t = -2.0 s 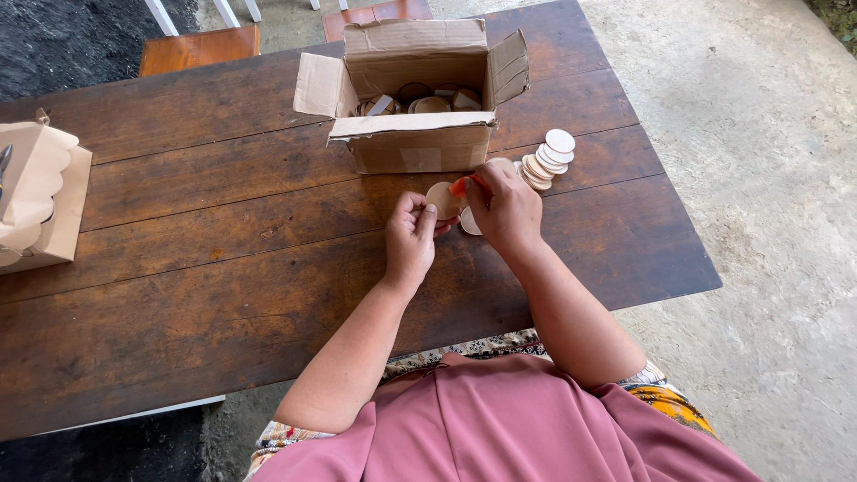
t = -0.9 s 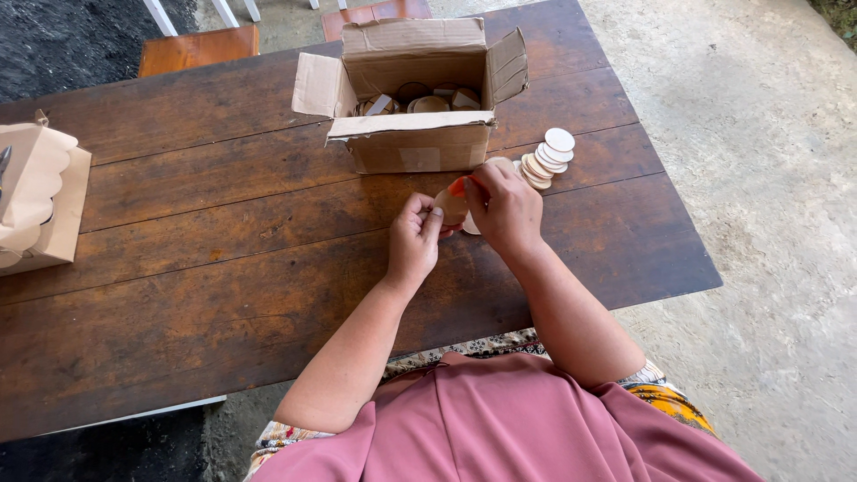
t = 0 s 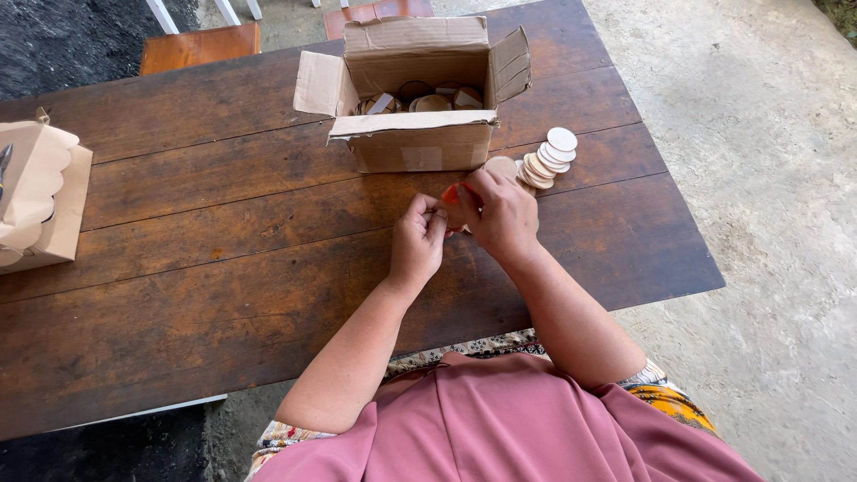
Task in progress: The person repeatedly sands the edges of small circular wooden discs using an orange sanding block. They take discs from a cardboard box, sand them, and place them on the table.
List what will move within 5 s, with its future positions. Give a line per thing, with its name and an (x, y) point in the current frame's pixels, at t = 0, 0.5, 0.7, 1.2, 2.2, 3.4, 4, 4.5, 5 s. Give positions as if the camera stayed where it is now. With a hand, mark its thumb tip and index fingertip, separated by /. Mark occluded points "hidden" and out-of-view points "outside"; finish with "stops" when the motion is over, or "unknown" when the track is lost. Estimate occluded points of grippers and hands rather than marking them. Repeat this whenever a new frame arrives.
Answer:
orange sanding block: (451, 194) (445, 201) (460, 186) (459, 188) (449, 199) (446, 205) (441, 211) (444, 207) (446, 205)
round wooden disc: (451, 210) (450, 213) (453, 208) (452, 208) (445, 203) (433, 195) (437, 196) (440, 197) (433, 195)
left hand: (446, 209)/(453, 212) (446, 212)/(453, 214) (443, 210)/(450, 213) (442, 210)/(448, 213) (437, 205)/(444, 208) (421, 200)/(426, 201) (428, 203)/(431, 206) (428, 203)/(434, 206) (417, 200)/(423, 202)
right hand: (460, 189)/(470, 191) (455, 196)/(466, 200) (469, 183)/(478, 187) (466, 184)/(477, 187) (457, 194)/(468, 198) (454, 199)/(465, 200) (450, 203)/(457, 206) (454, 200)/(463, 201) (454, 199)/(465, 200)

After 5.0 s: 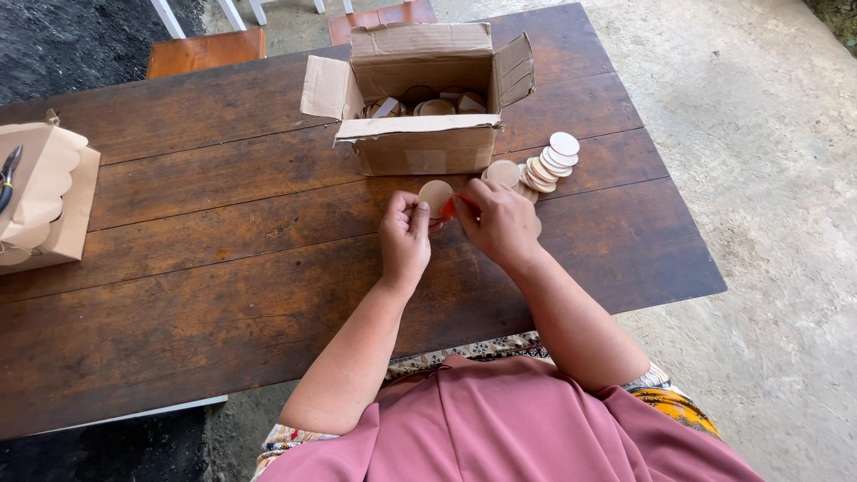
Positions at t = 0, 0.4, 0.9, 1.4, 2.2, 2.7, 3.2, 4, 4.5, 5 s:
orange sanding block: (450, 208) (464, 189) (458, 195) (465, 187) (451, 200) (449, 208) (460, 192) (443, 215) (445, 213) (461, 192)
round wooden disc: (437, 198) (449, 205) (451, 207) (455, 210) (454, 213) (444, 203) (450, 207) (438, 199) (441, 199) (453, 208)
left hand: (421, 203)/(427, 204) (437, 207)/(442, 210) (442, 208)/(447, 211) (446, 212)/(453, 215) (448, 214)/(453, 218) (435, 208)/(442, 210) (441, 208)/(446, 212) (426, 204)/(431, 206) (429, 206)/(434, 210) (443, 209)/(450, 213)
right hand: (458, 202)/(468, 203) (470, 185)/(481, 188) (469, 191)/(476, 192) (471, 183)/(482, 187) (461, 196)/(470, 198) (458, 203)/(469, 205) (470, 187)/(481, 194) (453, 207)/(462, 209) (456, 207)/(465, 208) (471, 188)/(480, 190)

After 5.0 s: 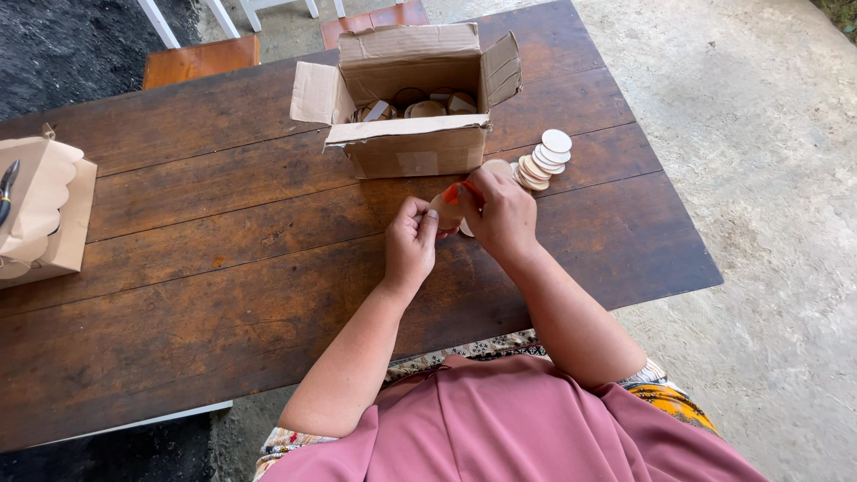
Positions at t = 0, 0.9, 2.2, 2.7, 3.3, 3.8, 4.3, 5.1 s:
orange sanding block: (453, 193) (451, 194) (458, 191) (453, 195) (474, 179) (481, 174) (487, 171) (477, 180)
round wooden disc: (446, 209) (449, 212) (437, 205) (439, 207) (474, 226) (472, 217) (464, 223) (464, 228)
left hand: (435, 210)/(442, 214) (440, 213)/(446, 216) (423, 207)/(430, 208) (426, 208)/(431, 209) (466, 221)/(464, 212) (459, 223)/(466, 210) (468, 239)/(471, 240) (459, 219)/(449, 220)
right hand: (462, 188)/(471, 190) (461, 188)/(470, 192) (463, 186)/(475, 187) (461, 189)/(473, 189) (483, 175)/(492, 179) (489, 171)/(498, 175) (493, 166)/(500, 170) (488, 174)/(493, 175)

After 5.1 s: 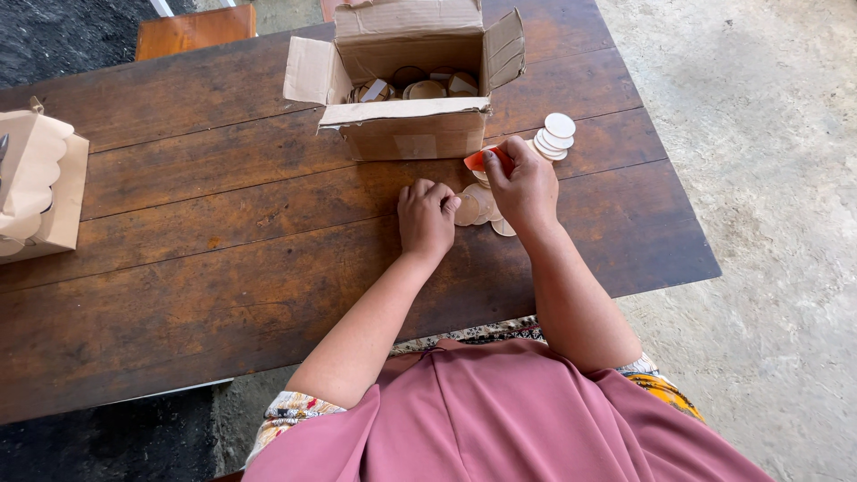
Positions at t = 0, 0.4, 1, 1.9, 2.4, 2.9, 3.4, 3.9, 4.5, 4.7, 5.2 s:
orange sanding block: (478, 161) (477, 160) (464, 174) (462, 177) (460, 175) (456, 174) (446, 188) (448, 183) (442, 197) (443, 194) (447, 186)
round wooden disc: hidden hidden hidden (420, 58) (422, 144) (421, 181) (433, 184) (439, 185) (436, 185) (437, 185) (443, 188)
left hand: (459, 200)/(449, 202) (421, 181)/(429, 190) (404, 70)/(418, 68) (418, 60)/(409, 61) (410, 155)/(415, 147) (411, 183)/(414, 184) (424, 186)/(423, 190) (430, 189)/(429, 192) (426, 188)/(424, 191) (429, 188)/(427, 191) (435, 191)/(434, 194)
right hand: (489, 155)/(494, 156) (486, 153)/(494, 158) (476, 168)/(486, 175) (470, 173)/(479, 171) (468, 168)/(477, 166) (467, 167)/(474, 167) (457, 183)/(463, 180) (457, 178)/(465, 173) (451, 193)/(458, 187) (452, 189)/(460, 184) (456, 184)/(462, 181)

